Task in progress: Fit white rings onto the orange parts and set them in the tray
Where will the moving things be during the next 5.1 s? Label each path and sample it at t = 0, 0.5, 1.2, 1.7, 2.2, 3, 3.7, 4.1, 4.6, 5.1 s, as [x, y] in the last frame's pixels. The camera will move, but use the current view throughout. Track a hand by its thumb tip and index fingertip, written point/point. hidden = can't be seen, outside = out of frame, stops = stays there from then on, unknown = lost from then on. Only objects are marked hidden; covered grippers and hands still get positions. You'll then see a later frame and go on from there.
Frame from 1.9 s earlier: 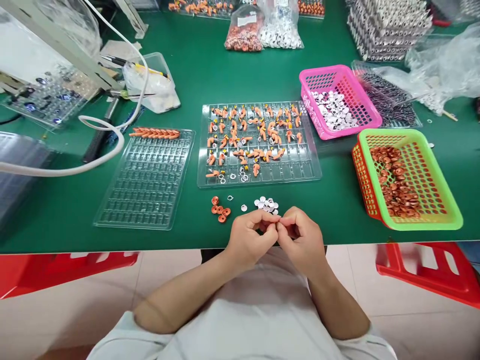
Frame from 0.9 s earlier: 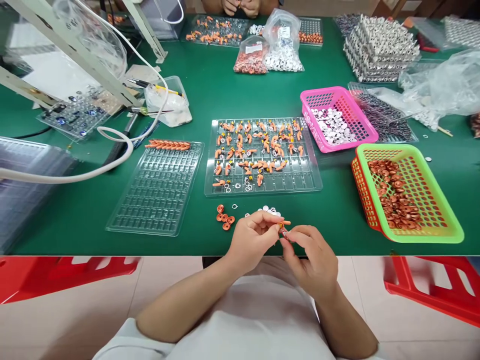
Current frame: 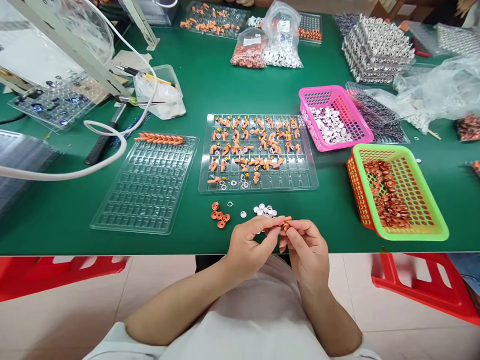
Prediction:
orange plastic part with round cap: [285, 229] [286, 229] [283, 239] [285, 245] [286, 245] [287, 246] [284, 247] [283, 247] stops
left hand: [278, 228]/[289, 222] [280, 231]/[294, 224] [282, 241]/[289, 237] [283, 247]/[292, 249] [282, 248]/[287, 247] [282, 251]/[288, 249] [279, 248]/[287, 250] [279, 246]/[286, 250] [277, 246]/[281, 250] [276, 248]/[281, 253]
right hand: [291, 230]/[289, 227] [290, 232]/[290, 227] [288, 243]/[285, 237] [290, 248]/[285, 241] [288, 248]/[286, 238] [290, 250]/[286, 240] [285, 250]/[286, 242] [286, 250]/[285, 241] stops

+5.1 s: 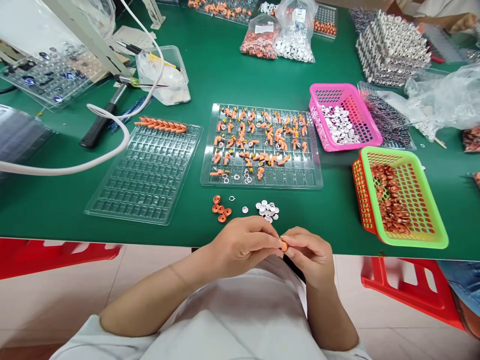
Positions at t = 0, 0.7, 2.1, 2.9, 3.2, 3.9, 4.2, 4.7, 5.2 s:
left hand: [280, 247]/[285, 252] [281, 250]/[288, 254] [278, 250]/[284, 255] [277, 248]/[284, 253] [276, 245]/[284, 251] [280, 244]/[284, 244] [279, 243]/[283, 242] [280, 241]/[286, 238] [278, 241]/[286, 230]

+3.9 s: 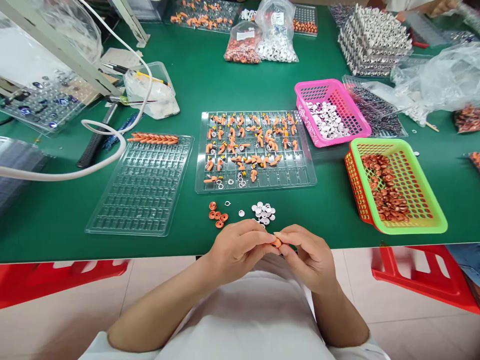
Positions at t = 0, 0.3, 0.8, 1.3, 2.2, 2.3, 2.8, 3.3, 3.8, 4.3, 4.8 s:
orange plastic part with round cap: [277, 243] [277, 241] [277, 240] [275, 237] [272, 234] [273, 233] [274, 236] [273, 240] [272, 242] [273, 240] [272, 245]
left hand: [274, 244]/[278, 243] [274, 243]/[278, 241] [275, 241]/[280, 238] [274, 241]/[280, 229] [272, 238]/[277, 231] [271, 236]/[275, 231] [275, 241]/[276, 233] [277, 246]/[276, 238] [273, 246]/[273, 239] [271, 243]/[274, 241] [274, 251]/[268, 244]

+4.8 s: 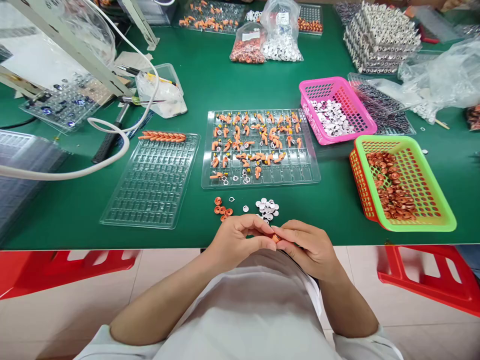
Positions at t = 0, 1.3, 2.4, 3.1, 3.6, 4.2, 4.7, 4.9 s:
orange plastic part with round cap: [275, 238] [280, 235] [275, 227] [179, 135] [183, 137] [187, 137] stops
left hand: [277, 244]/[272, 237] [275, 242]/[284, 238] [272, 233]/[282, 227] [182, 139]/[181, 139] [187, 139]/[184, 143] [254, 213]/[261, 207] [265, 205]/[272, 203] [262, 205]/[269, 195]
right hand: [280, 244]/[272, 232] [279, 242]/[273, 231] [278, 234]/[269, 225] [306, 217]/[302, 207] [303, 218]/[297, 210] [296, 198]/[289, 190] [285, 158]/[281, 160] [282, 167]/[278, 165]

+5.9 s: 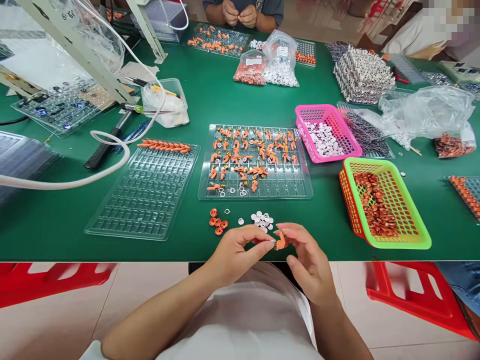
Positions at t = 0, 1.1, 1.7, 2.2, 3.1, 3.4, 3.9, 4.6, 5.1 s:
curved orange plastic part: [281, 240] [283, 254] [282, 261] [280, 261] hidden hidden hidden hidden hidden
small white ring: [273, 243] [278, 256] [274, 271] [272, 267] [269, 265] [268, 266] [267, 265] [267, 269] [268, 269]
left hand: [272, 243]/[278, 247] [279, 252]/[278, 253] [279, 269]/[273, 272] [273, 260]/[269, 268] [271, 258]/[267, 266] [272, 259]/[267, 268] stops
right hand: [288, 255]/[283, 235] [279, 254]/[283, 258] [275, 266]/[277, 270] [273, 266]/[276, 266] [275, 265]/[272, 266] [275, 267]/[272, 269] [274, 266]/[271, 268] [274, 269]/[271, 275] [274, 268]/[271, 274]

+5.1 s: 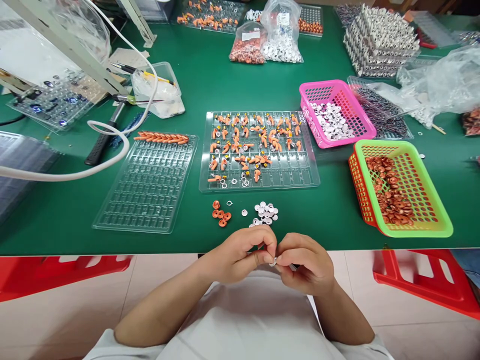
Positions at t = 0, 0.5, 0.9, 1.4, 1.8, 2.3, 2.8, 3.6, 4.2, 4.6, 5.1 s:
curved orange plastic part: hidden hidden hidden [280, 255] [282, 252] [280, 249] [299, 237] [298, 228] [300, 234] [288, 243] [298, 235]
small white ring: [273, 262] [272, 256] [272, 254] [272, 255] [271, 253] [270, 249] [288, 234] [292, 226] [291, 231] [281, 240] [285, 232]
white round disc: [245, 212] [245, 212] [245, 212] [245, 212] [245, 212] [245, 212] [245, 212] [245, 212] [250, 221] [255, 227] [278, 227]
left hand: [276, 255]/[270, 262] [273, 249]/[268, 257] [272, 246]/[268, 253] [271, 246]/[267, 254] [269, 245]/[267, 252] [267, 242]/[266, 248] [250, 213]/[252, 221] [231, 193]/[241, 197] [250, 213]/[253, 214] [274, 223]/[284, 219] [276, 231]/[284, 225]
right hand: [279, 260]/[277, 267] [278, 257]/[277, 258] [277, 254]/[275, 252] [279, 255]/[275, 258] [274, 255]/[277, 250] [275, 250]/[275, 252] [290, 236]/[291, 239] [295, 227]/[295, 232] [295, 233]/[296, 239] [286, 243]/[286, 247] [291, 233]/[292, 240]

